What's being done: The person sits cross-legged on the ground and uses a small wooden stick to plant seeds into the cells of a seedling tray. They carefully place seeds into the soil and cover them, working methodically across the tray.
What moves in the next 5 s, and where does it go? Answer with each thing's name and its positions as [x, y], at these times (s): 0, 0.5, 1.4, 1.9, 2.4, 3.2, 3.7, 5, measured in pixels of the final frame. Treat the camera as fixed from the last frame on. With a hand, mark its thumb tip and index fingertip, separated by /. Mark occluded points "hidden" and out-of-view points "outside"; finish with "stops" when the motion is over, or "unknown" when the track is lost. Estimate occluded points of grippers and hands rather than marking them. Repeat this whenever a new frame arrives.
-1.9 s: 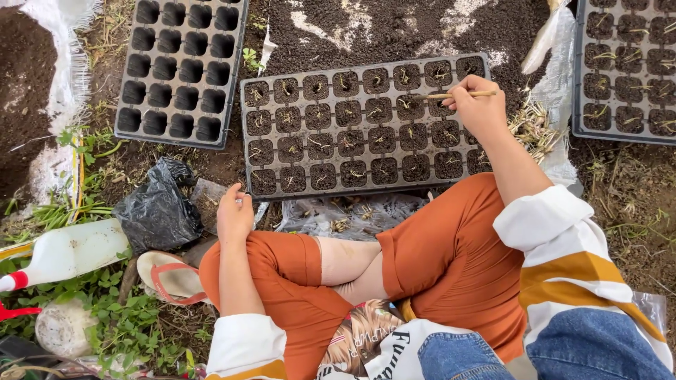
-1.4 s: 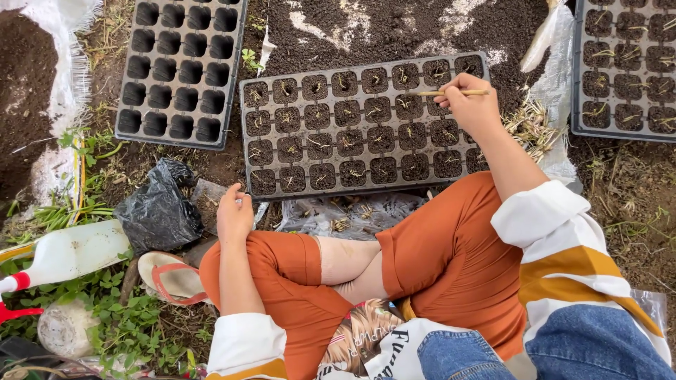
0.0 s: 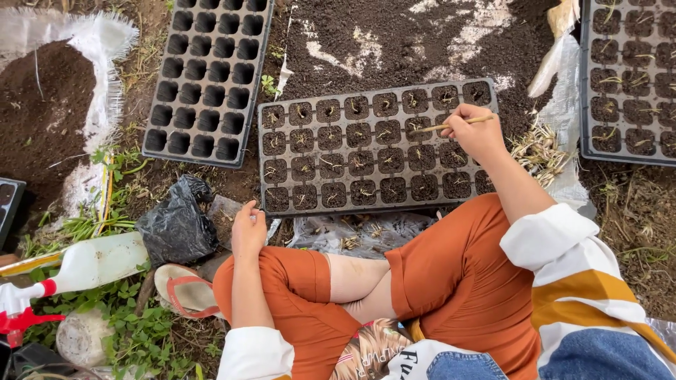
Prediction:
thin wooden stick: [453, 125] [462, 120] [486, 121] [475, 120] [505, 121] [495, 118] [494, 115] [483, 114]
right hand: [452, 122]/[442, 126] [463, 118]/[453, 123] [487, 117]/[476, 125] [480, 119]/[470, 125] [507, 116]/[495, 122] [498, 113]/[487, 117] [497, 111]/[485, 114] [485, 111]/[476, 113]

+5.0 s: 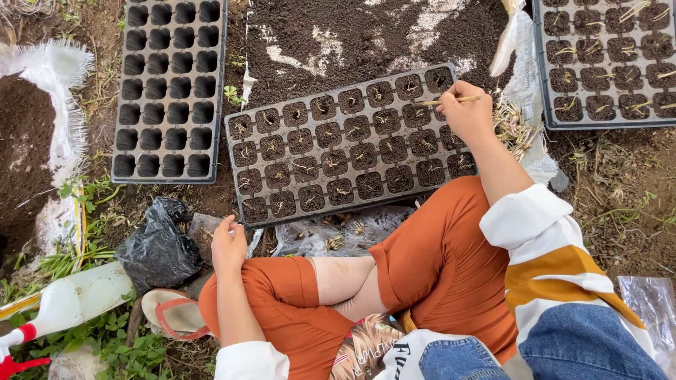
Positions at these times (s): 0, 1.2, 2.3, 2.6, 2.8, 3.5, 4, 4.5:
thin wooden stick: [446, 101] [442, 105] [449, 112] [451, 109] [448, 111] [459, 108] stops
right hand: [447, 99]/[439, 102] [445, 104]/[435, 109] [448, 106]/[439, 114] [450, 106]/[441, 113] [449, 106]/[440, 114] [458, 105]/[449, 115] [462, 103]/[454, 113] [462, 99]/[455, 108]

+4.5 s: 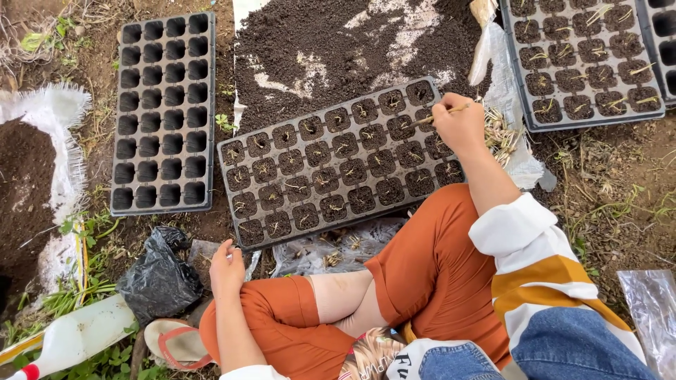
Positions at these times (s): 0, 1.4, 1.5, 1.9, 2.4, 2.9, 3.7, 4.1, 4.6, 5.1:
thin wooden stick: [438, 116] [435, 114] [433, 116] [433, 113] [431, 114] [437, 112] [439, 115] [442, 115] [465, 115] [469, 115]
right hand: [441, 111]/[435, 120] [436, 111]/[429, 117] [435, 113]/[427, 120] [433, 112]/[426, 118] [431, 113]/[422, 118] [443, 107]/[435, 115] [441, 111]/[433, 118] [445, 110]/[436, 117] [467, 108]/[459, 116] [470, 109]/[463, 116]

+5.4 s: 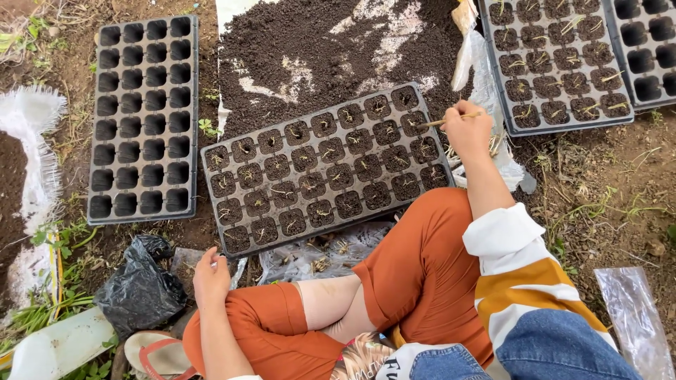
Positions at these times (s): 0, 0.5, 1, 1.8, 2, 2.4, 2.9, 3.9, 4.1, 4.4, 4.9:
thin wooden stick: [448, 120] [445, 116] [455, 117] [444, 122] [447, 119] [455, 114] [441, 113] [460, 116] [454, 122] [452, 120] [438, 103]
right hand: [453, 114]/[444, 119] [452, 112]/[441, 117] [460, 108]/[452, 115] [446, 116]/[436, 123] [452, 114]/[441, 120] [459, 110]/[449, 114] [444, 106]/[435, 111] [465, 109]/[453, 115] [460, 114]/[449, 121] [455, 114]/[444, 119] [446, 99]/[434, 100]

